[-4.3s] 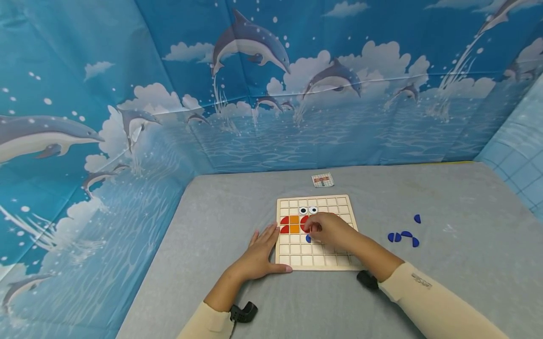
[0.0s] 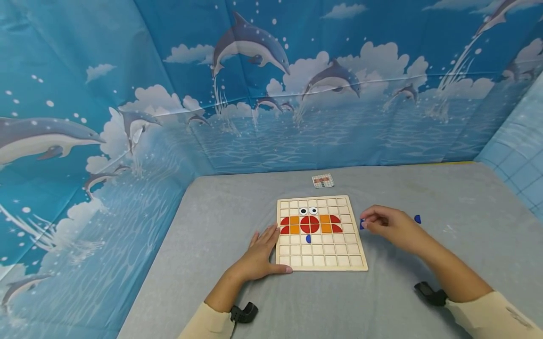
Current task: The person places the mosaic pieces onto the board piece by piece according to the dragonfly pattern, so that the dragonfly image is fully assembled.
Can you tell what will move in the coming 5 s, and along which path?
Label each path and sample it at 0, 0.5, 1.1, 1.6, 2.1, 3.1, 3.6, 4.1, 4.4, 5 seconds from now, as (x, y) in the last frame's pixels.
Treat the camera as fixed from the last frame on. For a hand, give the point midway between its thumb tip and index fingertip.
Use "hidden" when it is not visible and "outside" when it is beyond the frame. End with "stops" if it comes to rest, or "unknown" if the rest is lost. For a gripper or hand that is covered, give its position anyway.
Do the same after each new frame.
blue semicircle mosaic piece: (362, 224) (341, 224) (323, 231) (316, 237) stops
right hand: (370, 221) (350, 223) (332, 229) (324, 233) (322, 236) (324, 236) (323, 225) (331, 209) (345, 204) (377, 217)

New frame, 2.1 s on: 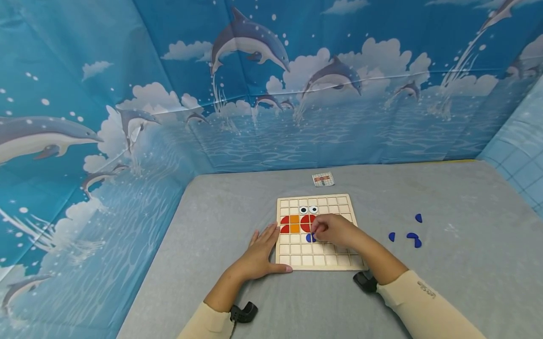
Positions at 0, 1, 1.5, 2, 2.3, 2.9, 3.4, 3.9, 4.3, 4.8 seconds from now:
right hand: (322, 235) (324, 235) (323, 225) (332, 208) (345, 204) (378, 217) (394, 231) (400, 238) (401, 239) (398, 236)

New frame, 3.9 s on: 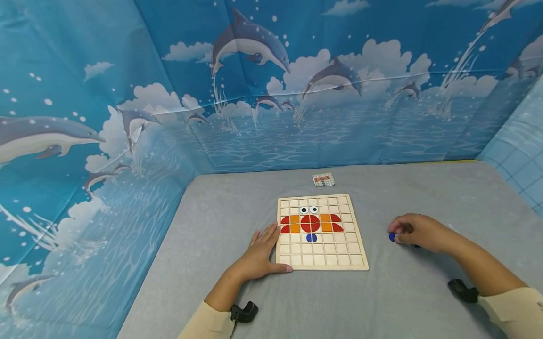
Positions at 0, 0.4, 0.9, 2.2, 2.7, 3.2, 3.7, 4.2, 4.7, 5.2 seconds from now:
blue semicircle mosaic piece: (392, 236) (393, 237) (387, 234) (329, 234) (314, 242) (309, 247) stops
right hand: (399, 238) (401, 240) (398, 236) (339, 232) (325, 239) (319, 245) (317, 247) (317, 247) (326, 235) (346, 220)

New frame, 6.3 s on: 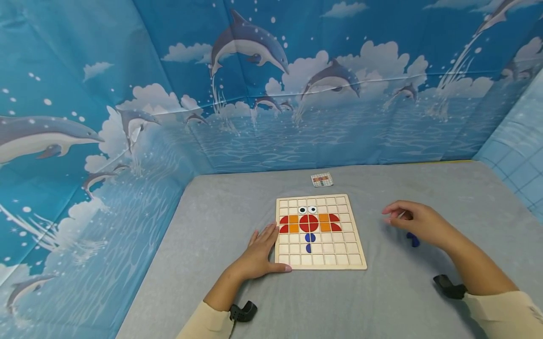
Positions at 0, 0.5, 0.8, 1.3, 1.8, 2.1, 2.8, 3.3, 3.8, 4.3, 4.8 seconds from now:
blue semicircle mosaic piece: (411, 235) (411, 235) (411, 235) (411, 234) (408, 233) (402, 230) (375, 230) (359, 231) (340, 233) (323, 239) (314, 246)
right hand: (392, 217) (409, 224) (416, 231) (419, 236) (416, 234) (407, 229) (381, 231) (365, 233) (347, 235) (331, 238) (321, 242)

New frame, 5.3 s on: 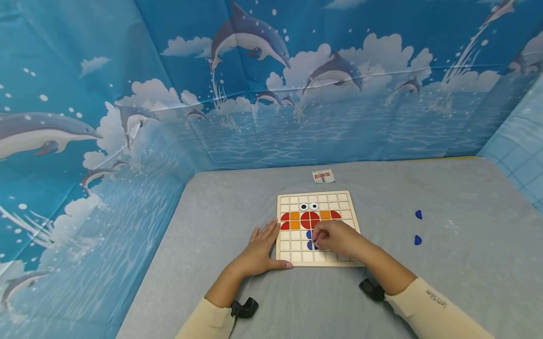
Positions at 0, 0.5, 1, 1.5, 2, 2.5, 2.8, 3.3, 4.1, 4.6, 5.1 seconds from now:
right hand: (325, 242) (324, 244) (324, 242) (325, 230) (337, 214) (364, 215) (380, 218) (400, 225) (423, 238) (425, 244) (421, 242)

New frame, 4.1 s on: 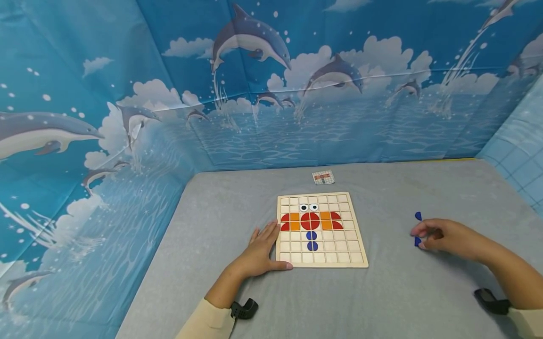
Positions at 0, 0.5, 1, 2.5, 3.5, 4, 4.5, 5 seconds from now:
blue semicircle mosaic piece: (417, 241) (418, 243) (416, 241) (346, 233) (311, 249) (310, 255) stops
right hand: (422, 239) (425, 245) (420, 243) (351, 234) (318, 248) (319, 253) stops

